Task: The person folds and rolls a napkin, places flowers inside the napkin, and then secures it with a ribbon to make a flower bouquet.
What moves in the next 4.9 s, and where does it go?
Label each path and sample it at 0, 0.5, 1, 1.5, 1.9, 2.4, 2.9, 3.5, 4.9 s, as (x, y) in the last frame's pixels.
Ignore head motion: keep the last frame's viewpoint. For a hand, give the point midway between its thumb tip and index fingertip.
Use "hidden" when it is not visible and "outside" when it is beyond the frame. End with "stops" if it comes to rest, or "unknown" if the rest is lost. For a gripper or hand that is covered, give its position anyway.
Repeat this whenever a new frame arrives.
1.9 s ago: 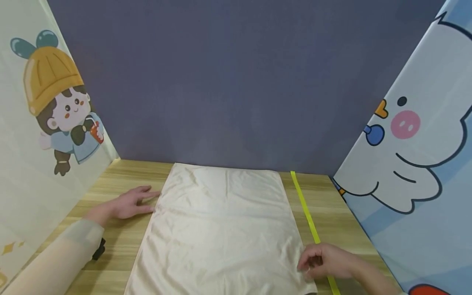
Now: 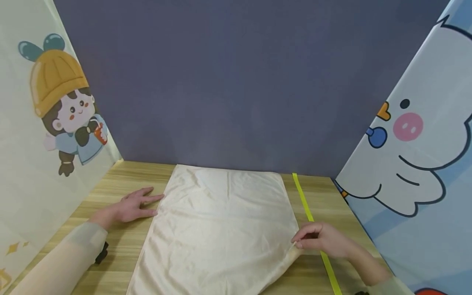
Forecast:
peach cloth napkin: (224, 225) (223, 223) (222, 223) (219, 221) (216, 220) (208, 219) (202, 217) (201, 214) (196, 206)
right hand: (300, 246) (290, 231) (278, 220) (266, 209) (257, 197) (239, 183) (223, 179) (209, 168) (191, 146)

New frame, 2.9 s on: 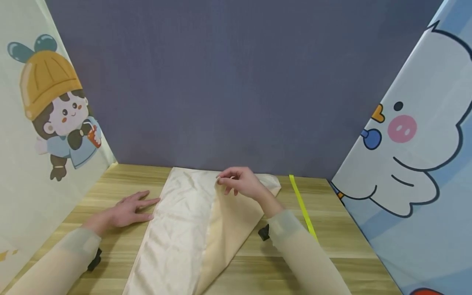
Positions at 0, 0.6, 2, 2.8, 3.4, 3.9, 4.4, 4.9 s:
peach cloth napkin: (199, 220) (197, 218) (193, 209) (185, 211) stops
left hand: (156, 210) (156, 210) (156, 210) (154, 206) (156, 208) (156, 209) (156, 207) (159, 230)
right hand: (220, 181) (206, 170) (188, 148) (179, 167) (189, 168) (206, 175) (216, 188) (203, 216)

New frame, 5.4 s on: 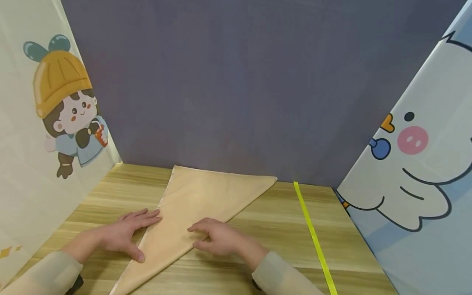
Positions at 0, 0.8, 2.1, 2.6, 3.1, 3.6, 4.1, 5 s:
right hand: (190, 239) (166, 276) (218, 217) (243, 200) (258, 189) (262, 186) (262, 186) (204, 220)

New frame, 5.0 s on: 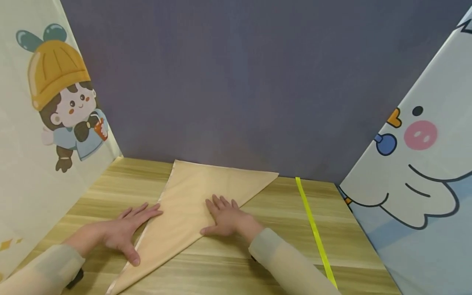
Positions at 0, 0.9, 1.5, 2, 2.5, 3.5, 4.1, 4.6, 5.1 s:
left hand: (149, 238) (147, 223) (130, 255) (131, 259) (132, 260) (132, 256) (131, 260) (132, 265) (137, 264)
right hand: (204, 216) (190, 228) (150, 270) (129, 288) unknown

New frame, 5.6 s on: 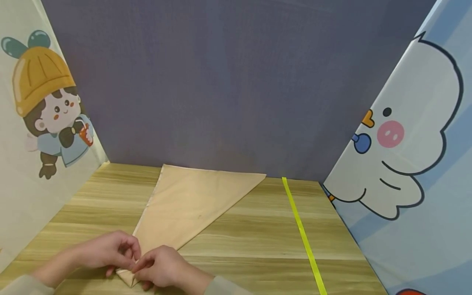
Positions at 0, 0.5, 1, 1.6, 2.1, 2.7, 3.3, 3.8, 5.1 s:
left hand: (133, 267) (121, 279) (124, 274) (129, 268) (128, 264) (132, 264) (126, 269) (130, 265) (135, 260)
right hand: (132, 280) (132, 282) (132, 282) (132, 280) (138, 277) (138, 277) (134, 284) (136, 282) (144, 275)

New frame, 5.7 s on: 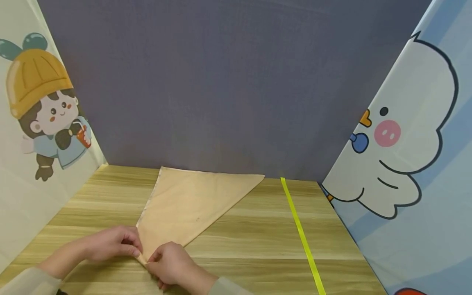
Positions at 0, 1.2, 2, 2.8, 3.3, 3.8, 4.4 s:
left hand: (137, 257) (139, 261) (147, 248) (142, 254) (146, 247) (151, 244) (150, 250)
right hand: (146, 273) (148, 274) (157, 265) (154, 268) (157, 263) (169, 263) (162, 266)

